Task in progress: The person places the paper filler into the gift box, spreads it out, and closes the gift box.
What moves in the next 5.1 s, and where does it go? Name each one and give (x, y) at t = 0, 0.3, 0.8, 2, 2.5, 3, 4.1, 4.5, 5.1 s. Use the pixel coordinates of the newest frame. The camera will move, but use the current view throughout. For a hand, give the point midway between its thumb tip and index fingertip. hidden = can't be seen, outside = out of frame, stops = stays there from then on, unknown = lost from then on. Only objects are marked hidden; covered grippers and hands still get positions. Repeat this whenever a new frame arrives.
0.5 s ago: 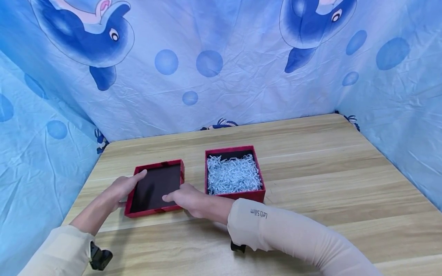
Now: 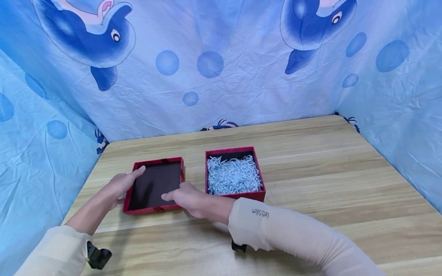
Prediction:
red gift box lid with ribbon bow: (154, 186) (152, 180) (150, 167) (178, 152) (190, 148) (211, 145) (231, 142) (231, 140) (229, 133)
left hand: (129, 173) (126, 168) (123, 156) (151, 140) (163, 137) (179, 135) (200, 134) (200, 132) (194, 127)
right hand: (165, 193) (162, 188) (158, 174) (199, 158) (212, 153) (239, 149) (258, 150) (259, 147) (263, 140)

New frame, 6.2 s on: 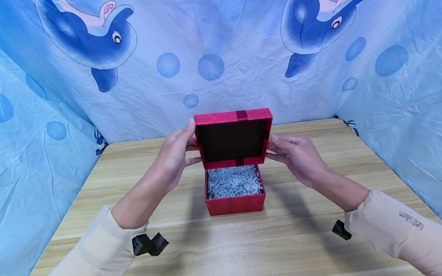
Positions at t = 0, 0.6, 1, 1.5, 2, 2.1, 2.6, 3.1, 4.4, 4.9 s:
red gift box lid with ribbon bow: (233, 137) (235, 135) (236, 134) (238, 137) (239, 144) (239, 144) (238, 143) (238, 144) (236, 151) (236, 157)
left hand: (193, 128) (195, 130) (192, 135) (196, 148) (199, 157) (199, 159) (200, 165) (200, 167) (200, 175) (200, 181)
right hand: (264, 138) (264, 138) (266, 138) (269, 139) (269, 147) (269, 148) (268, 146) (268, 146) (265, 153) (264, 159)

